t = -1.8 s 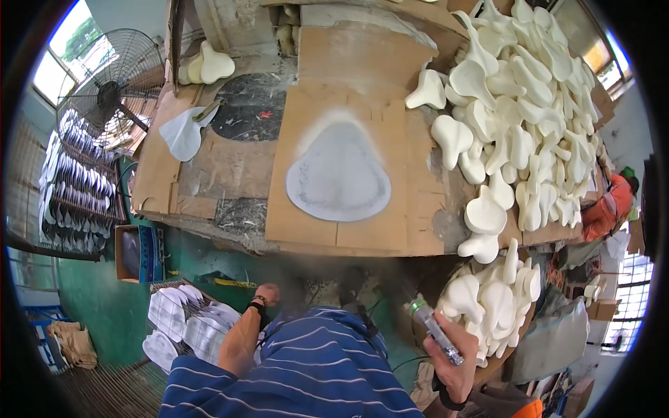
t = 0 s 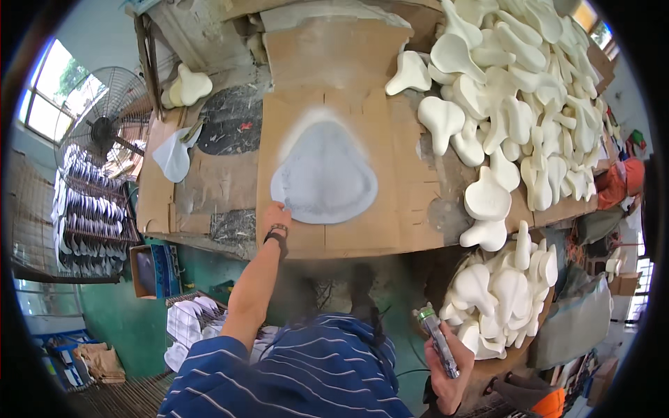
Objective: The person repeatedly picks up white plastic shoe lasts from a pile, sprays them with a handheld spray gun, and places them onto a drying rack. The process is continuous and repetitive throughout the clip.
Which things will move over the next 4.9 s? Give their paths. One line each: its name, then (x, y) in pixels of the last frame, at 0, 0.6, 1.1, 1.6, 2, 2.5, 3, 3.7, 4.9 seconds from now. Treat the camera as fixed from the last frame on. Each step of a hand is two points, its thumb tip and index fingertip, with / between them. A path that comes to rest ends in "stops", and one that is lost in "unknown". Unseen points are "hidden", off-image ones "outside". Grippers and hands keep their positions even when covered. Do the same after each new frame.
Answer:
metal spray gun: (437, 340) (421, 309) (412, 287) (374, 277) (317, 303) (289, 309) (298, 306) (422, 323) (454, 327)
grey fabric saddle cover: (324, 176) (361, 124) (286, 68) (189, 310) (222, 385) (246, 388) (275, 371) (254, 366) hidden
left hand: (287, 211)/(278, 204) (303, 119)/(304, 111) (212, 121)/(215, 89) (219, 330)/(212, 311) (247, 380)/(239, 374) (280, 381)/(279, 380) (305, 358)/(313, 356) (279, 321)/(283, 322) (282, 312)/(282, 311)
right hand: (430, 349)/(442, 324) (416, 321)/(423, 293) (412, 301)/(413, 274) (375, 289)/(363, 273) (319, 315)/(320, 302) (296, 320)/(295, 310) (304, 318)/(304, 307) (414, 335)/(422, 307) (446, 339)/(453, 311)

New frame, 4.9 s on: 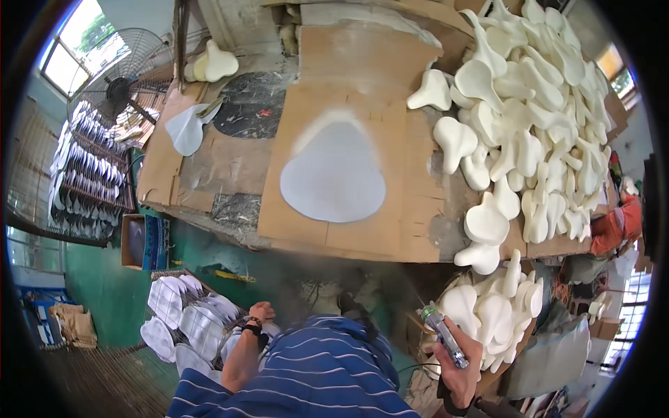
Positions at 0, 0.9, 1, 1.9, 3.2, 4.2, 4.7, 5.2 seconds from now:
metal spray gun: (445, 335) (409, 302) (408, 304) (398, 324) (438, 330) (426, 343) (417, 315) (399, 298)
grey fabric saddle cover: (333, 176) (333, 176) (333, 176) (333, 176) (333, 176) (340, 176) (335, 154) (237, 95)
left hand: (268, 303)/(268, 302) (261, 303)/(261, 302) (260, 303)/(260, 302) (261, 295)/(262, 293) (266, 292)/(268, 292) (298, 197)/(294, 192) (311, 141)/(313, 136) (199, 143)/(202, 107)
right hand: (436, 346)/(446, 320) (405, 315)/(411, 282) (404, 319)/(408, 286) (392, 335)/(400, 305) (427, 339)/(443, 309) (415, 350)/(429, 328) (410, 326)/(418, 301) (399, 306)/(399, 285)

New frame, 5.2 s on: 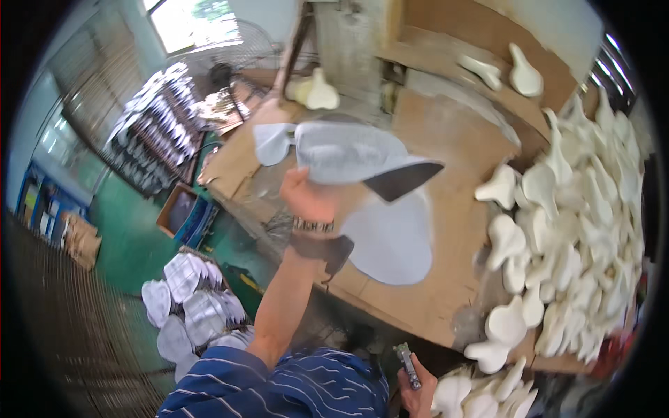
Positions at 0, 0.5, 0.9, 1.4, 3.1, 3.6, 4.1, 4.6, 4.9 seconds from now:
metal spray gun: (408, 366) (370, 339) (293, 315) (259, 304) (412, 372) (426, 399) (409, 397) (431, 416) (442, 410)
grey fabric saddle cover: (361, 157) (138, 297) (120, 308) (176, 313) (206, 313) stops
left hand: (302, 171)/(314, 141) (196, 307)/(191, 295) (158, 324)/(156, 322) (221, 321)/(223, 319) (288, 331)/(292, 333) (291, 317)/(294, 311) (279, 329)/(282, 329) (339, 274)/(340, 268) (380, 254)/(386, 244)
right hand: (405, 372)/(413, 355) (365, 350)/(373, 337) (286, 326)/(301, 314) (251, 313)/(267, 304) (405, 382)/(419, 362) (413, 408)/(436, 389) (399, 407)/(418, 383) outside/(439, 404) (430, 415)/(451, 397)

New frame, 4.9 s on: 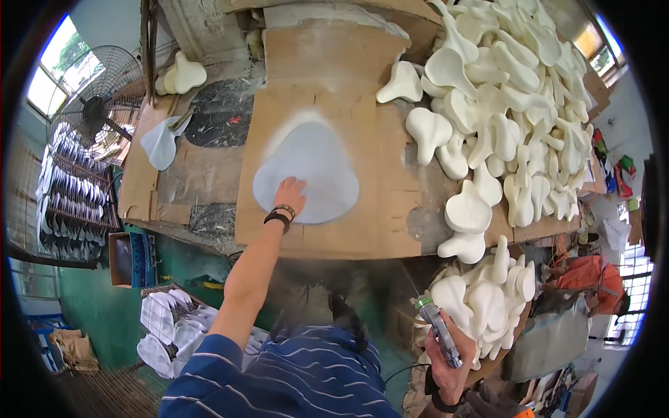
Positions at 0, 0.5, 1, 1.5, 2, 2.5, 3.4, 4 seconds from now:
metal spray gun: (439, 330) (422, 300) (428, 313) (411, 314) (387, 321) (407, 314) (406, 328) (383, 323)
left hand: (302, 197)/(304, 184) (302, 203)/(302, 186) (276, 262)/(279, 254) (253, 317)/(256, 315) (260, 304)/(260, 298) (258, 311)/(260, 305) (257, 304)/(261, 299) (264, 275)/(267, 271)
right hand: (429, 341)/(442, 312) (411, 315)/(425, 284) (419, 323)/(430, 295) (402, 324)/(413, 294) (385, 336)/(390, 301) (397, 333)/(407, 301) (401, 343)/(407, 309) (373, 337)/(383, 311)

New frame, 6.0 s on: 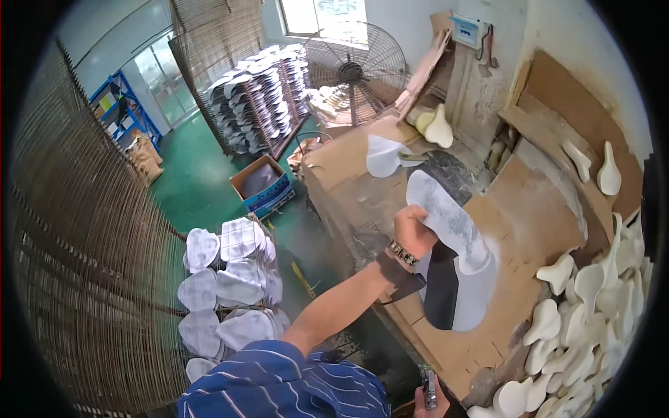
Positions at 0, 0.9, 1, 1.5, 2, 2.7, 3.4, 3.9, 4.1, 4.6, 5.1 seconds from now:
metal spray gun: (429, 387) (427, 375) (425, 374) (407, 358) (346, 303) (317, 280) (335, 290) (348, 297) (363, 307) (405, 343) (449, 362)
grey fabric saddle cover: (450, 222) (488, 193) (468, 202) (306, 295) (242, 237) stops
grey fabric saddle cover: (456, 298) (456, 298) (456, 298) (456, 298) (456, 298) (456, 298) (456, 298) (456, 298) (456, 298) (456, 298) (454, 281)
wire rack shelf: hidden hidden hidden hidden hidden hidden (126, 244) (176, 269) (210, 290) (251, 262) (251, 262)
left hand: (425, 210)/(436, 195) (432, 161)/(464, 145) (401, 176)/(434, 159) (280, 297)/(287, 277) (226, 243)/(230, 235) (227, 261)/(230, 270) (139, 257)/(131, 256) (192, 277)/(185, 275) (253, 286)/(244, 285) (361, 287)/(361, 281) (418, 272)/(414, 272)
right hand: (423, 391)/(432, 375) (419, 384)/(433, 368) (418, 383)/(431, 367) (403, 366)/(405, 352) (342, 309)/(347, 306) (315, 287)/(317, 281) (311, 282)/(313, 277) (346, 305)/(348, 299) (359, 316)/(362, 309) (400, 348)/(410, 340) (445, 365)/(452, 361)

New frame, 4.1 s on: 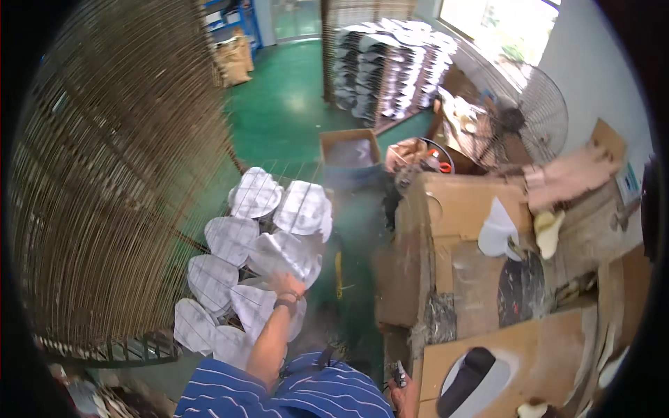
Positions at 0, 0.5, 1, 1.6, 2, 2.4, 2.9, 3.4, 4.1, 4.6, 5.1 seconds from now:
metal spray gun: (399, 375) (406, 417) outside outside outside outside outside outside outside outside outside
wire rack shelf: (251, 266) (314, 264) stops
left hand: (300, 283)/(290, 275) (404, 349)/(406, 340) (450, 355)/(446, 351) (495, 375)/(496, 365) (455, 380)/(466, 375) (438, 373)/(447, 369) (433, 374)/(442, 370) (443, 374)/(448, 371) (364, 353)/(366, 351) (348, 343)/(349, 344) (412, 359)/(415, 357)
right hand: (391, 382)/(395, 375) outside/(411, 415) outside outside outside outside outside outside outside outside outside

